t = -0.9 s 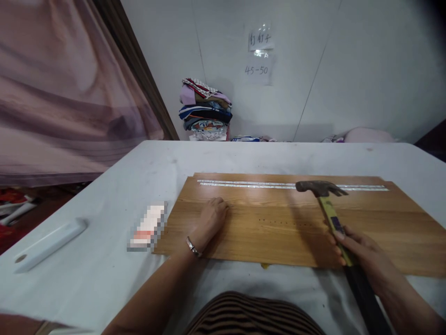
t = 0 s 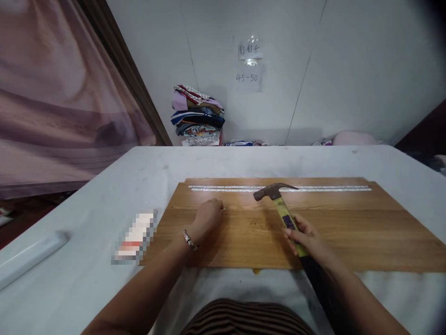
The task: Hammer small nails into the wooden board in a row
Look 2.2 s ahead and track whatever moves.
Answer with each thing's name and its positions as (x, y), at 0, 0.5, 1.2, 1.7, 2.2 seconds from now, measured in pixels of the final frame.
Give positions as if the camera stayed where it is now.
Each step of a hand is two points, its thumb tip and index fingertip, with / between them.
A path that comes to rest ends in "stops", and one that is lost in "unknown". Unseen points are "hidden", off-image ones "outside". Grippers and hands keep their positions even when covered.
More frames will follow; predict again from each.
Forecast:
claw hammer with yellow and black handle: (293, 233) (301, 237) (301, 236) (300, 236) (293, 252)
left hand: (218, 209)/(221, 212) (218, 206)/(220, 208) (249, 219)/(251, 216) (248, 220)/(252, 213) (250, 222)/(246, 197)
right hand: (281, 229)/(287, 229) (287, 230)/(294, 231) (287, 230)/(293, 227) (286, 232)/(291, 228) (284, 249)/(281, 242)

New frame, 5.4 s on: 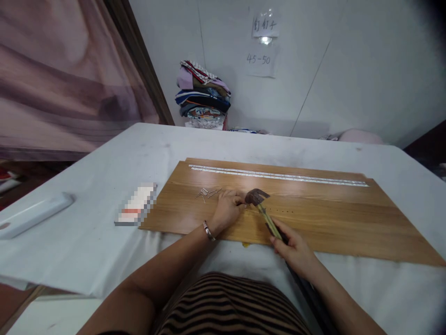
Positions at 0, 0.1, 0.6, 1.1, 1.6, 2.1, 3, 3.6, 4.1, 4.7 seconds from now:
left hand: (244, 205)/(247, 206) (243, 205)/(248, 207) (244, 204)/(248, 207) (243, 204)/(246, 208) (243, 204)/(245, 209) (243, 205)/(245, 209) (244, 205)/(245, 208) (239, 211)/(240, 216) stops

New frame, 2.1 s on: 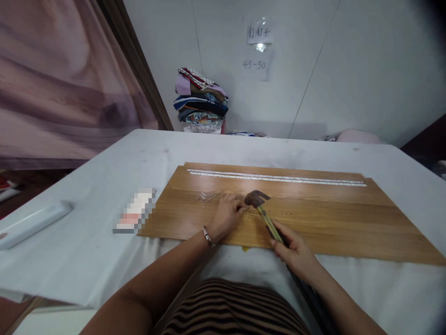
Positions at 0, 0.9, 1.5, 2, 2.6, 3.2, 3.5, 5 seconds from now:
left hand: (243, 208)/(244, 212) (244, 208)/(245, 211) (239, 215)/(239, 220) stops

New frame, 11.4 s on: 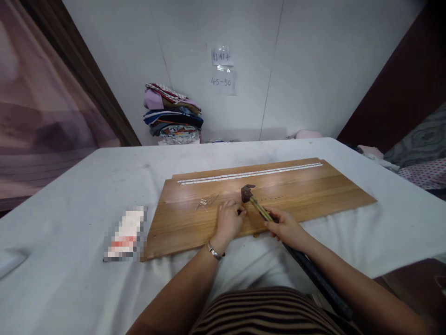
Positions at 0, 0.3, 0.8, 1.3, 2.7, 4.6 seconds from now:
left hand: (242, 212)/(245, 214) (243, 211)/(245, 212) (264, 201)/(266, 207) stops
right hand: (265, 225)/(254, 210) (264, 224)/(254, 210) (264, 223)/(253, 205) (269, 230)/(263, 207) stops

